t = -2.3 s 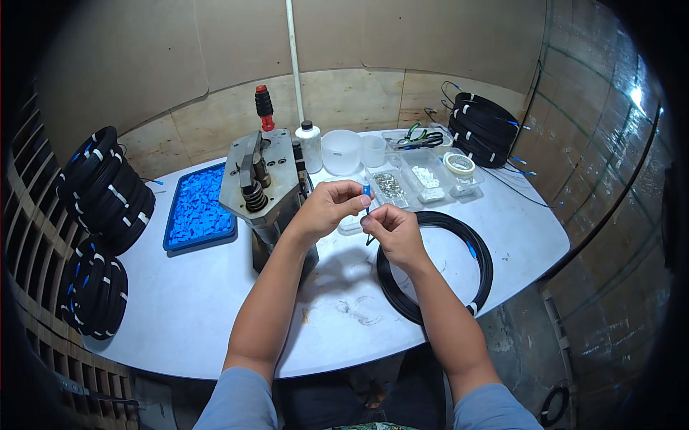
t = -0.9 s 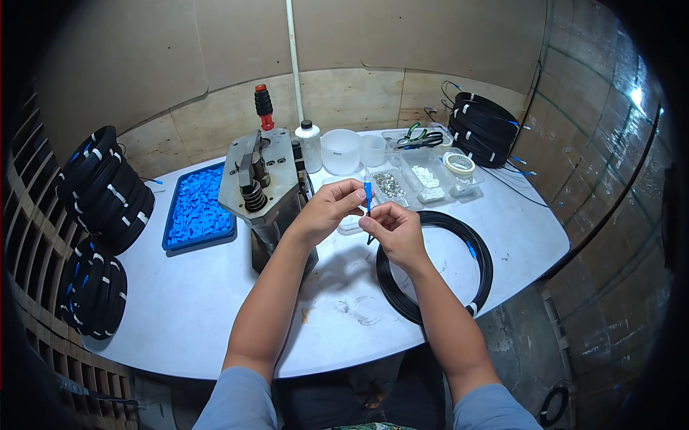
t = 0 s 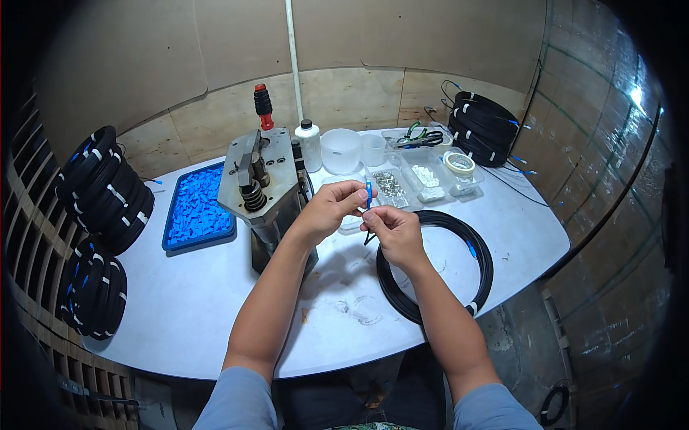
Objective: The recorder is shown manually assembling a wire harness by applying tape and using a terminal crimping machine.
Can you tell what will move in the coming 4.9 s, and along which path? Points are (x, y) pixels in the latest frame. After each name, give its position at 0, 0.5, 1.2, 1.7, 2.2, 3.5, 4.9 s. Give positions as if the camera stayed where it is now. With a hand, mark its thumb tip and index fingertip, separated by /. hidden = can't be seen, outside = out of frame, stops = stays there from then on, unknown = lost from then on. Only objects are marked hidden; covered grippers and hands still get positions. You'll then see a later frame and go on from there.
blue cable connector: (369, 192) (365, 191) (367, 191) (369, 192) (369, 193) (418, 223) hidden
left hand: (365, 192)/(371, 195) (363, 190)/(373, 193) (363, 192)/(368, 197) (363, 192)/(371, 197) (363, 190)/(372, 198) (391, 210)/(397, 208) (449, 305)/(419, 288)
right hand: (365, 215)/(361, 215) (366, 214)/(360, 216) (365, 214)/(360, 216) (366, 214)/(361, 217) (363, 216)/(363, 220) (404, 239)/(404, 239) (434, 328)/(452, 290)

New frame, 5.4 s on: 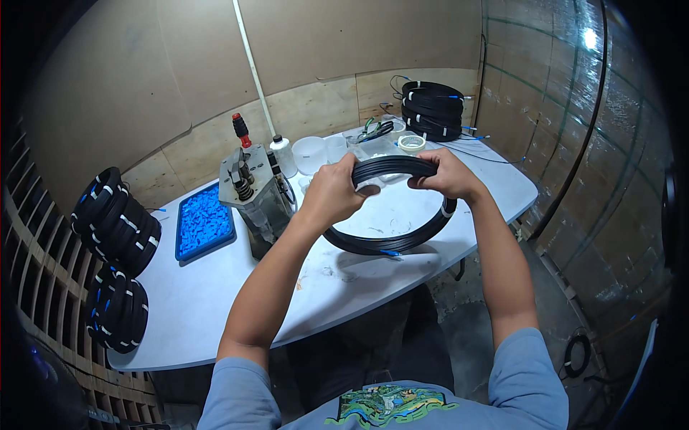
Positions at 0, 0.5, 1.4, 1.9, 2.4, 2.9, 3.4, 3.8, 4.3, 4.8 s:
coil of black cable: (388, 205) (379, 203) (376, 200) (380, 200) (378, 202) (377, 202) (376, 201) (384, 200) (384, 194) (381, 189)
roll of white tape: (411, 142) (411, 142) (411, 142) (411, 142) (411, 142) (411, 142) (411, 142) (411, 142) (410, 143) (393, 122)
left hand: (380, 187)/(359, 174) (365, 180)/(348, 179) (364, 165)/(345, 162) (368, 165)/(351, 160) (371, 168)/(352, 164) (375, 170)/(360, 163) (371, 172)/(354, 166) (366, 179)/(358, 173) (360, 180)/(352, 171) (392, 166)/(367, 127)
right hand: (410, 186)/(412, 178) (401, 169)/(405, 156) (401, 184)/(396, 154) (417, 150)/(407, 175) (395, 172)/(392, 154) (394, 171)/(399, 164) (401, 172)/(399, 163) (420, 153)/(415, 149) (420, 156)/(415, 150) (394, 145)/(393, 135)

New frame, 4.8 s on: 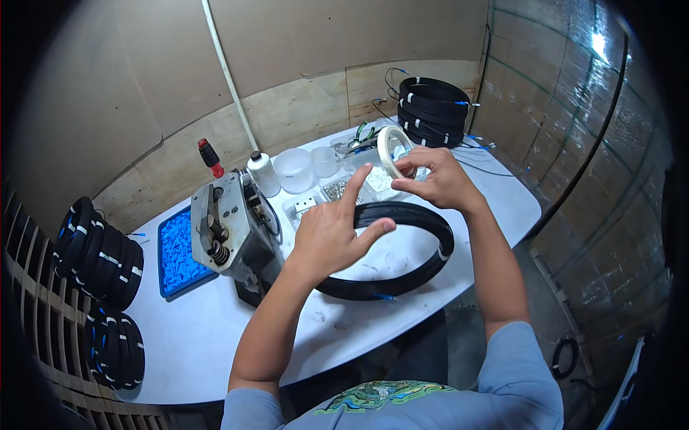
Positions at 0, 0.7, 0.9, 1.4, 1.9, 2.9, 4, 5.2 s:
roll of white tape: (395, 153) (390, 158) (390, 160) (388, 159) (383, 158) (370, 180) (420, 164) (411, 205)
left hand: (394, 224)/(364, 167) (406, 237)/(383, 184) (401, 233)/(368, 180) (399, 232)/(370, 183) (397, 232)/(369, 186) (361, 196)/(348, 191) (358, 189)/(349, 181) (356, 215)/(355, 166)
right hand: (395, 186)/(394, 170) (392, 200)/(388, 183) (388, 199)/(383, 180) (388, 197)/(382, 181) (383, 194)/(378, 178) (377, 205)/(370, 188) (414, 148)/(417, 149) (405, 169)/(410, 169)

